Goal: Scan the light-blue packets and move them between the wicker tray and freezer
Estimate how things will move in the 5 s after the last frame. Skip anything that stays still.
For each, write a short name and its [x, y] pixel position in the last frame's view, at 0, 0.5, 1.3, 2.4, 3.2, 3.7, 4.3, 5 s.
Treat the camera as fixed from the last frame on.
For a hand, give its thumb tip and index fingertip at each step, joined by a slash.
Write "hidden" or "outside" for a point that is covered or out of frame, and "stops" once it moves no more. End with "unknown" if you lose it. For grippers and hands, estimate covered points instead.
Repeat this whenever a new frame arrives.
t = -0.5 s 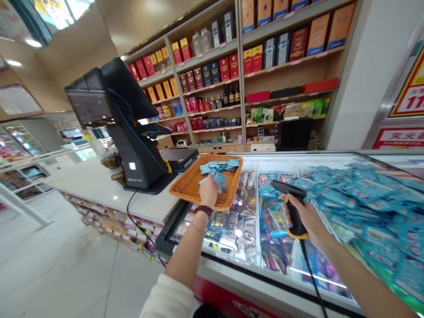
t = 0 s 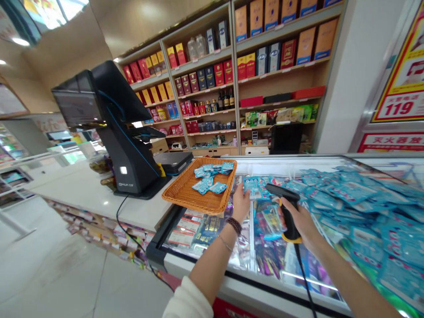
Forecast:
black and yellow barcode scanner: [288, 208] [285, 211] [297, 207] [400, 219] [280, 206] [284, 209] [288, 208] [282, 210]
light-blue packet: [218, 188] [218, 188] [218, 188] [218, 188] [218, 188] [231, 189] [250, 190] [250, 192]
right hand: [278, 197]/[277, 202] [274, 201]/[280, 215] [286, 196]/[290, 207] [380, 202]/[380, 214] [270, 197]/[272, 204] [274, 199]/[276, 206] [280, 198]/[278, 203] [272, 201]/[274, 213]

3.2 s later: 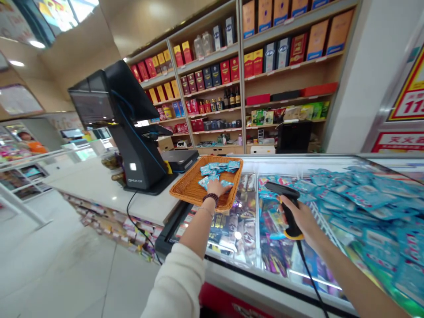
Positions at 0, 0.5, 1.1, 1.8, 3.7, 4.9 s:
black and yellow barcode scanner: [288, 205] [292, 208] [297, 207] [290, 209] outside [293, 204]
light-blue packet: [226, 185] [239, 186] [258, 188] [257, 191] hidden hidden
right hand: [278, 196]/[280, 202] [283, 197]/[284, 205] [289, 197]/[287, 202] [280, 200]/[282, 211] [409, 202]/[408, 220] [284, 195]/[285, 202]

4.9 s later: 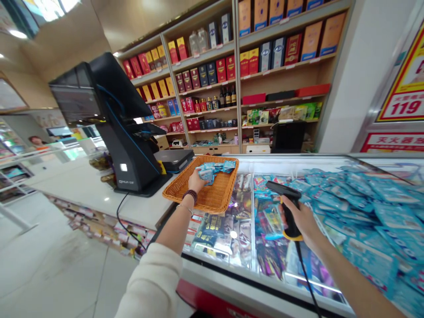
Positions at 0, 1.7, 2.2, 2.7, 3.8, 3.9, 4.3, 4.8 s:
black and yellow barcode scanner: [288, 205] [285, 209] [331, 205] outside [285, 201] [284, 202] [289, 203] [293, 204]
light-blue packet: hidden [248, 191] [249, 188] [340, 192] hidden hidden hidden hidden
light-blue packet: hidden [209, 178] [209, 178] [209, 178] [209, 178] [209, 178] [210, 177] [218, 171]
right hand: [279, 196]/[280, 202] [275, 201]/[279, 213] [319, 194]/[322, 207] outside [277, 192]/[279, 202] [275, 193]/[278, 202] [280, 195]/[283, 204] [284, 195]/[285, 203]

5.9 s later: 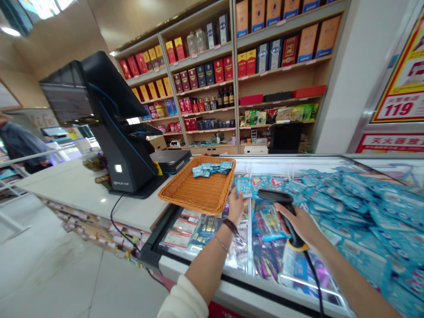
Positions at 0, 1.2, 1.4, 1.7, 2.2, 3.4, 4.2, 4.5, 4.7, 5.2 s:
black and yellow barcode scanner: [285, 212] [294, 212] [290, 215] [312, 210] outside [282, 202] [276, 204] [278, 206] [284, 207] [289, 205]
light-blue packet: [243, 186] [246, 184] [246, 184] [255, 185] [339, 184] hidden hidden hidden hidden hidden
light-blue packet: hidden hidden hidden hidden hidden hidden hidden [207, 190] [211, 185] [251, 185]
bunch of light-blue packets: [212, 169] [212, 169] [212, 169] [212, 169] [212, 169] [211, 168] [206, 175] [204, 179] stops
left hand: [246, 188]/[245, 188] [247, 185]/[244, 182] [247, 185]/[244, 183] [256, 186]/[252, 185] [336, 186]/[327, 189] [218, 175]/[222, 162] [204, 192]/[218, 183] [210, 199]/[209, 187] [211, 185]/[209, 182] [251, 187]/[249, 184]
right hand: [272, 205]/[279, 216] [281, 205]/[289, 219] [278, 206]/[287, 221] [300, 198]/[303, 210] outside [275, 190]/[275, 199] [267, 194]/[269, 204] [269, 196]/[270, 204] [275, 197]/[276, 204] [280, 196]/[281, 205]

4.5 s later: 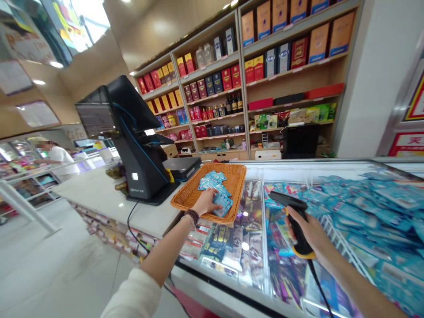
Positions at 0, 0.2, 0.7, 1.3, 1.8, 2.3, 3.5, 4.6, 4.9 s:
black and yellow barcode scanner: [295, 218] [303, 219] [309, 218] [302, 221] [305, 220] outside [305, 212] [313, 219] [310, 221]
light-blue packet: [218, 198] [221, 193] [263, 193] [256, 193] [256, 192] [321, 202] hidden hidden hidden
light-blue packet: hidden hidden hidden hidden hidden hidden [223, 191] [254, 193] [255, 192]
left hand: [220, 207]/[219, 194] [221, 192]/[219, 189] [264, 195]/[262, 192] [256, 193]/[257, 192] [257, 193]/[257, 192] [323, 203]/[318, 198] [228, 195]/[225, 186] [258, 192]/[256, 194] [264, 198]/[256, 192]
right hand: [284, 207]/[285, 215] [291, 207]/[293, 216] [297, 206]/[299, 217] [287, 213]/[299, 229] [290, 211]/[300, 226] [415, 214]/[422, 233] [293, 202]/[295, 211] [299, 208]/[301, 214] [297, 209]/[301, 219]

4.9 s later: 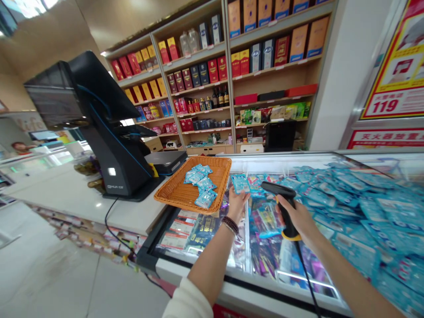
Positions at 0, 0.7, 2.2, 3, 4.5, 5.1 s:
black and yellow barcode scanner: [285, 205] [280, 208] outside [275, 203] [281, 208] [280, 210]
light-blue packet: [239, 183] [240, 183] [344, 172] hidden hidden hidden
light-blue packet: [205, 200] [205, 200] [205, 200] [208, 193] [242, 186] [241, 186]
left hand: [246, 188]/[239, 183] [243, 184]/[240, 181] [348, 177]/[327, 161] [210, 199]/[205, 187] [245, 188]/[240, 182] [243, 188]/[241, 184]
right hand: [275, 195]/[277, 205] [268, 199]/[275, 213] outside [267, 193]/[268, 200] [271, 200]/[279, 215] [270, 203]/[278, 217]

